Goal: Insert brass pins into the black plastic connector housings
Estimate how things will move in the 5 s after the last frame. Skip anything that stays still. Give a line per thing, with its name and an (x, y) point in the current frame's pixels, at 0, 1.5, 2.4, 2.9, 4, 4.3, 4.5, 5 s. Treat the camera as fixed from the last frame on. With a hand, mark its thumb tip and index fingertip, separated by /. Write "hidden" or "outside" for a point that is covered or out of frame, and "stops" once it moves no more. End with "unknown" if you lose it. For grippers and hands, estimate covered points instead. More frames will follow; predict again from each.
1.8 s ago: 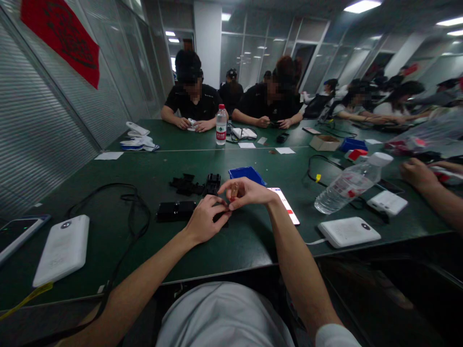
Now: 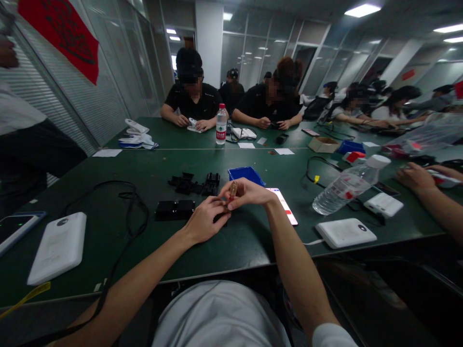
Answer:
right hand: (231, 213)/(221, 199) (232, 214)/(231, 203) (231, 208)/(220, 195) (227, 205)/(226, 202) (229, 205)/(224, 198) (229, 207)/(228, 200) (231, 209)/(220, 194) (230, 206)/(221, 196)

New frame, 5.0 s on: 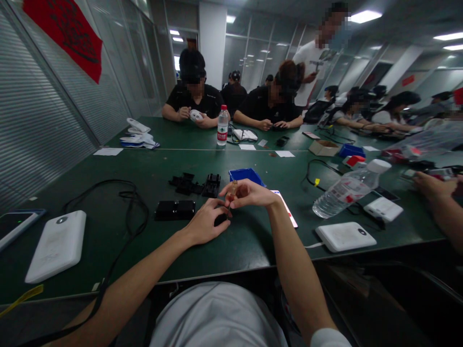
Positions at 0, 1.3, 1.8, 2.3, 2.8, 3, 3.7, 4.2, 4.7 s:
small screwdriver with amber handle: (231, 198) (228, 200) (231, 188) (235, 172) (240, 168) (242, 167) (226, 186) (229, 198) (232, 208)
left hand: (228, 222)/(231, 218) (228, 220)/(229, 217) (228, 221)/(230, 217) (226, 222)/(231, 204) (226, 221)/(232, 205) (225, 222)/(233, 205) (226, 222)/(233, 207) (225, 215)/(228, 192) (219, 207)/(217, 185)
right hand: (231, 208)/(222, 197) (228, 209)/(216, 196) (231, 197)/(224, 184) (236, 179)/(234, 167) (239, 174)/(237, 164) (241, 173)/(239, 164) (224, 187)/(218, 181) (227, 199)/(223, 195) (230, 206)/(220, 194)

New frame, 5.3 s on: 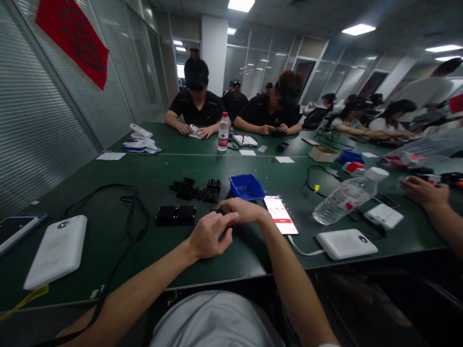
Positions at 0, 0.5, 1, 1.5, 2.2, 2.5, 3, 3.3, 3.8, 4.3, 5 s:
assembled black plastic housing: (223, 214) (206, 212) (204, 212) (204, 213) (204, 213) (204, 213) (204, 213) (204, 213) (204, 213) hidden hidden
black plastic housing base: hidden hidden hidden hidden hidden hidden hidden hidden (208, 188) (222, 198) (227, 215)
black plastic housing cover: hidden hidden hidden hidden hidden hidden hidden hidden (199, 185) (211, 206) (208, 211)
left hand: (230, 228)/(238, 215) (233, 237)/(243, 210) (233, 238)/(242, 214) (236, 240)/(229, 245) (237, 239)/(227, 245) (237, 237)/(227, 245) (237, 237)/(226, 244) (237, 237)/(226, 244) (235, 234)/(227, 241) (221, 214)/(206, 189) (215, 208)/(216, 201)
right hand: (226, 224)/(215, 214) (212, 220)/(206, 207) (209, 221)/(201, 207) (211, 196)/(205, 190) (200, 198)/(199, 196) (199, 200)/(200, 196) (201, 201)/(201, 195) (202, 199)/(202, 196) (200, 193)/(201, 187) (226, 205)/(222, 199) (233, 229)/(221, 204)

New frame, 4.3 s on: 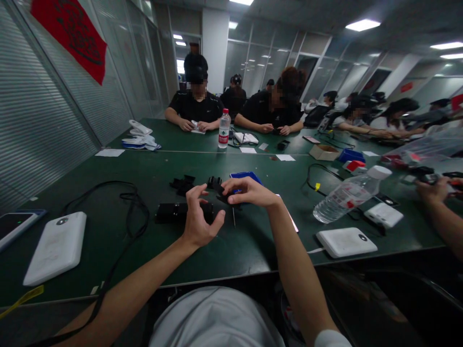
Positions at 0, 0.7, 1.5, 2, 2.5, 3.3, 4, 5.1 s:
black plastic housing base: (223, 196) (228, 213) (225, 231) (223, 234) stops
black plastic housing cover: (211, 203) (208, 209) (203, 206) (203, 204) (205, 203) (218, 204) (220, 199) (222, 199)
left hand: (222, 211)/(207, 186) (216, 205)/(216, 199) (210, 197)/(208, 195) (212, 197)/(209, 195) (216, 200)/(208, 198) (219, 207)/(220, 201) (221, 206)/(221, 192) (214, 199)/(215, 193)
right hand: (227, 202)/(222, 196) (233, 227)/(221, 202) (212, 225)/(225, 218) (218, 231)/(228, 224) (221, 221)/(233, 221) (228, 210)/(218, 195) (229, 207)/(222, 192) (226, 203)/(223, 196)

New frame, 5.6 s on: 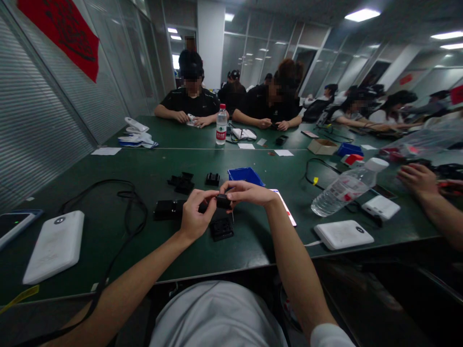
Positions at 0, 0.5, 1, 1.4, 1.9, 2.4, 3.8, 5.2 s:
black plastic housing cover: (221, 201) (221, 220) (219, 220) (218, 219) (218, 221) (220, 223) (227, 230) (225, 224)
left hand: (214, 198)/(218, 195) (206, 198)/(211, 190) (209, 199)/(213, 192) (209, 200)/(214, 193) (210, 201)/(216, 195) (214, 202)/(220, 203) (235, 239)/(240, 229) (236, 229)/(240, 217)
right hand: (226, 199)/(221, 195) (228, 235)/(225, 218) (223, 228)/(222, 219) (224, 229)/(217, 219) (224, 227)/(216, 219) (225, 227)/(219, 218) (240, 192)/(233, 183) (238, 178)/(237, 178)

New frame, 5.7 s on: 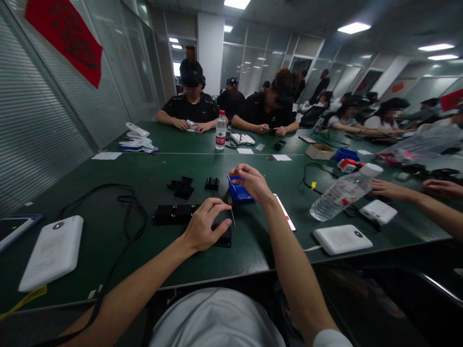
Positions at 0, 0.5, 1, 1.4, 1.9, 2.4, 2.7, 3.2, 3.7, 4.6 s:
left hand: (228, 218)/(231, 209) (220, 207)/(221, 194) (219, 205)/(221, 199) (222, 208)/(223, 206) (225, 212)/(226, 213) (222, 213)/(221, 217) (224, 213)/(224, 216) (227, 215)/(226, 214) (224, 216)/(226, 213) (207, 201)/(200, 206)
right hand: (235, 169)/(239, 170) (223, 195)/(220, 194) (222, 203)/(220, 201) (225, 214)/(224, 209) (232, 218)/(228, 213) (226, 217)/(225, 215) (227, 216)/(227, 215) (231, 216)/(230, 215) (235, 228)/(235, 226) (232, 229)/(234, 226)

